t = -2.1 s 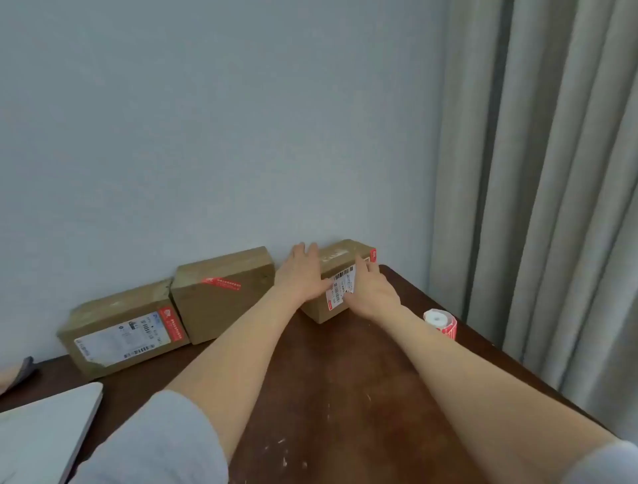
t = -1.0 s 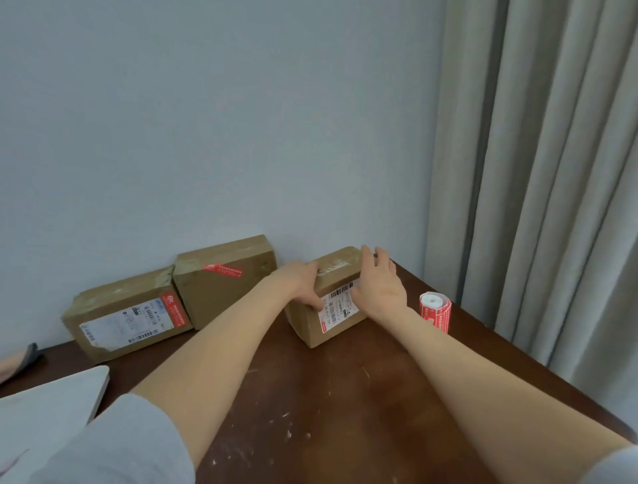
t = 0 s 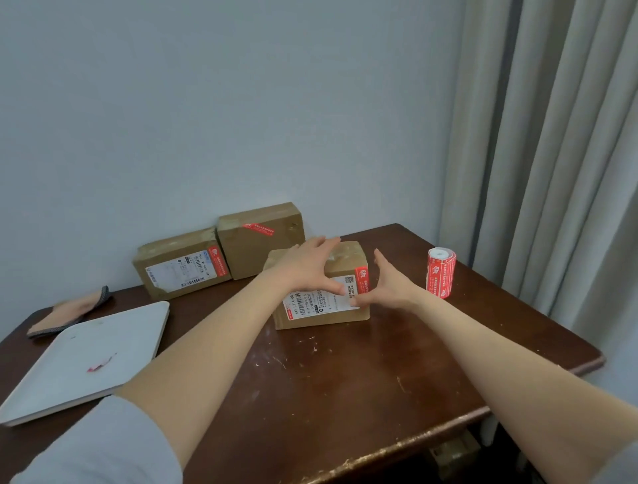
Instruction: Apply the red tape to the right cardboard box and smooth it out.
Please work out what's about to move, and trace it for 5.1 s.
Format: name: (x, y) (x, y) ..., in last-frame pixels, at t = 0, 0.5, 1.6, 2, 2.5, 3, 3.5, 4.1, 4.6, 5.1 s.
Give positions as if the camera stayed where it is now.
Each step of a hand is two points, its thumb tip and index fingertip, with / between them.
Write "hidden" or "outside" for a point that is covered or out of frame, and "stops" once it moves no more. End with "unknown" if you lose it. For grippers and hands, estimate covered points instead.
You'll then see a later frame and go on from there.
brown cardboard box with white shipping label: (318, 286) (316, 283) (313, 273) stops
red tape strip with white print: (363, 282) (356, 279) (346, 265) stops
left hand: (346, 290)/(340, 234) (339, 277)/(340, 242) (340, 240)/(346, 240) (342, 241)/(346, 242) (344, 243)/(342, 244) (345, 242)/(342, 246) (345, 244)/(341, 242) (347, 244)/(347, 244) stops
right hand: (349, 303)/(376, 249) (349, 258)/(369, 246) (362, 247)/(346, 237) (360, 244)/(346, 238) stops

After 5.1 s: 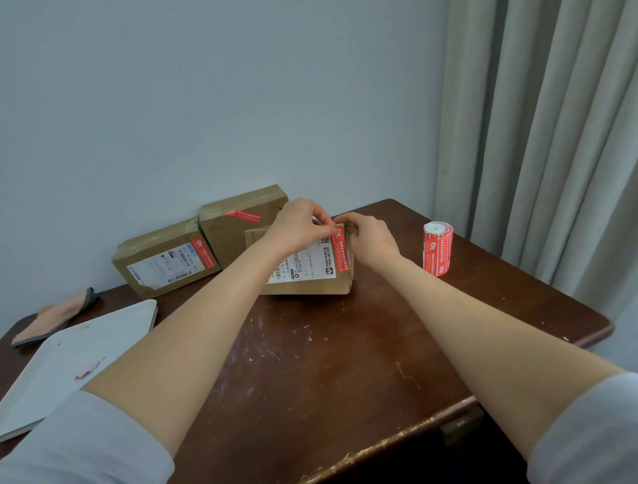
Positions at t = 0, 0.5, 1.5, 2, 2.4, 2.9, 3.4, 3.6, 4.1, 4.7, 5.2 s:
left hand: (337, 227)/(334, 230) (339, 231)/(335, 227) (333, 231)/(329, 231) (337, 233)/(331, 228) (337, 236)/(332, 238) (337, 235)/(332, 238) (335, 238)/(332, 244) (335, 240)/(332, 245) (337, 242)/(334, 245) (342, 246)/(335, 250) (347, 241)/(344, 241)

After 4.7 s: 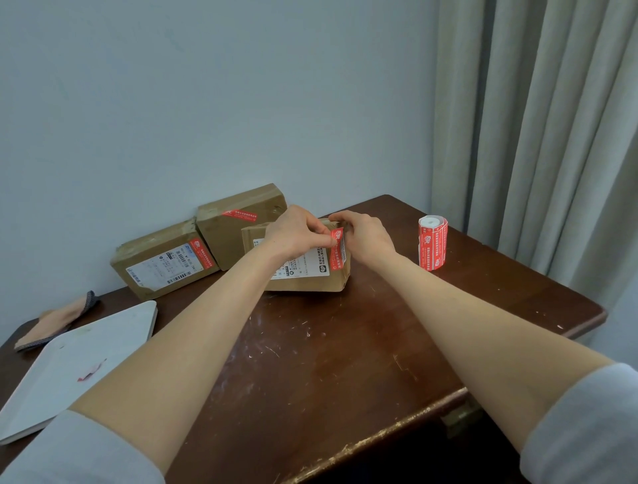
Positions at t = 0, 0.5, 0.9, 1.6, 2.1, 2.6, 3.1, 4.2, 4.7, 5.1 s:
brown cardboard box with white shipping label: (296, 256) (297, 257) (297, 260) (305, 270) stops
red tape strip with white print: (336, 248) (342, 246) (324, 225) (285, 224) (281, 204) (278, 207) (282, 210) (294, 225) (295, 237) (295, 240)
left hand: (337, 242)/(331, 246) (342, 236)/(339, 237) (322, 214)/(318, 216) (278, 217)/(275, 220) (270, 198)/(268, 202) (264, 198)/(257, 207) (263, 203)/(259, 205) (276, 225)/(270, 219) (278, 233)/(272, 226) (277, 237)/(275, 229)
right hand: (349, 226)/(332, 215) (344, 224)/(332, 216) (350, 222)/(329, 220) (341, 226)/(331, 230) (286, 201)/(296, 220) (287, 205)/(287, 215) (293, 206)/(295, 215) (308, 214)/(317, 228) (303, 229)/(320, 235) (315, 232)/(322, 233)

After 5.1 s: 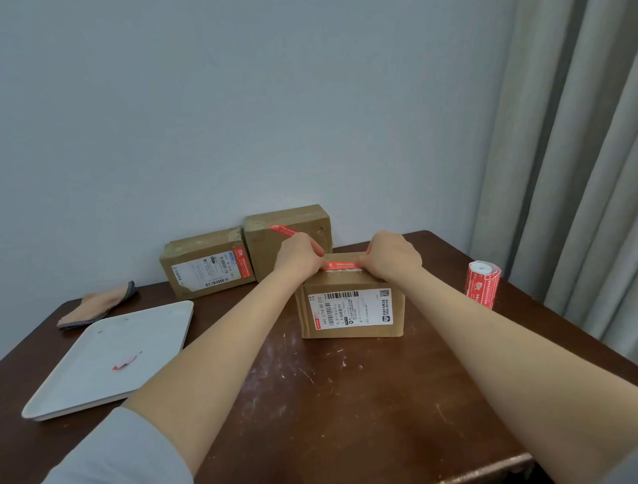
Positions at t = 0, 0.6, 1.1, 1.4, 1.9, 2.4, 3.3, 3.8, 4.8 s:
left hand: (325, 259)/(322, 251) (322, 260)/(322, 249) (346, 281)/(346, 256) (349, 287)/(327, 259) (348, 288)/(344, 259) (345, 290)/(333, 260) (351, 293)/(335, 257) stops
right hand: (363, 260)/(370, 263) (364, 262)/(373, 264) (351, 266)/(342, 261) (346, 269)/(354, 263) (342, 275)/(340, 265) (343, 278)/(359, 267) (340, 289)/(349, 263) (338, 292)/(340, 259) (343, 295)/(345, 259)

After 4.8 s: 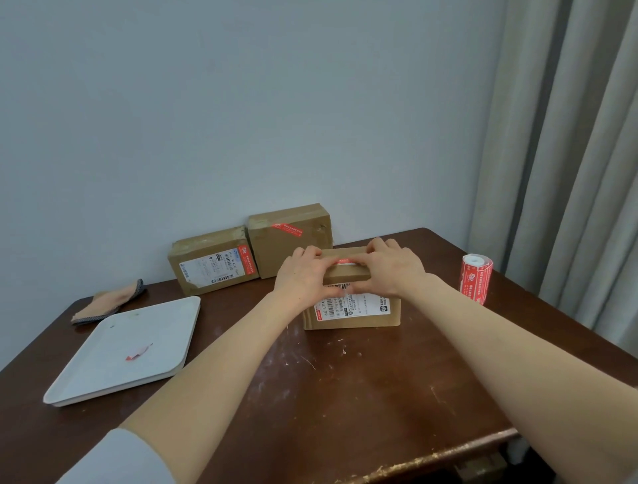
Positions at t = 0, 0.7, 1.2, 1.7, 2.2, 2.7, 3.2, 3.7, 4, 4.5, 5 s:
brown cardboard box with white shipping label: (349, 288) (349, 288) (350, 289) (357, 278) (354, 276) (347, 257) (355, 259) (354, 272) (359, 279) stops
left hand: (349, 288)/(339, 251) (336, 287)/(321, 251) (329, 298)/(297, 251) (327, 248)/(313, 252) (319, 259)/(323, 264) (303, 233)/(307, 258) (331, 248)/(313, 241) (325, 260)/(311, 260) (325, 265)/(321, 271) (318, 258)/(305, 240) (320, 243)/(321, 237)
right hand: (343, 286)/(344, 253) (354, 288)/(370, 252) (381, 293)/(404, 252) (392, 246)/(407, 241) (394, 232)/(393, 252) (383, 233)/(382, 248) (404, 229)/(404, 256) (376, 243)/(390, 245) (376, 246)/(395, 259) (374, 259)/(406, 246) (376, 260)/(405, 245)

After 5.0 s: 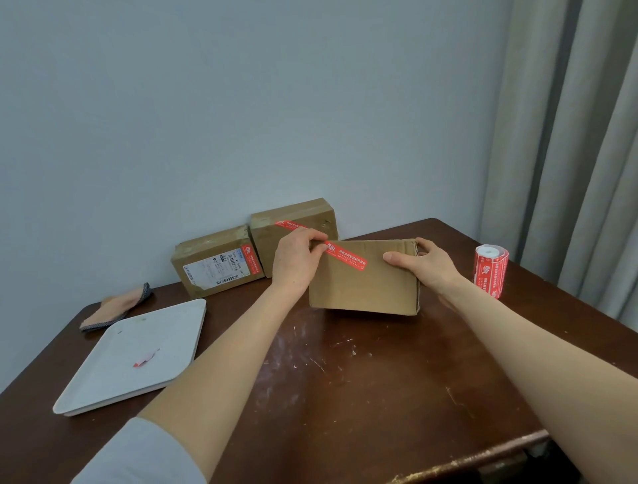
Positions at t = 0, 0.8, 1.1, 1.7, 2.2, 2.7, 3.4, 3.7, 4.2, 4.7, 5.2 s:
left hand: (324, 240)/(325, 234) (326, 238)/(325, 240) (325, 240)/(324, 243) (330, 248)/(326, 248) (330, 249)/(325, 241) (329, 249)/(326, 253) (329, 249)/(326, 252) (336, 251)/(326, 254) (340, 252)/(327, 257) (333, 251)/(327, 258) (334, 252)/(328, 257)

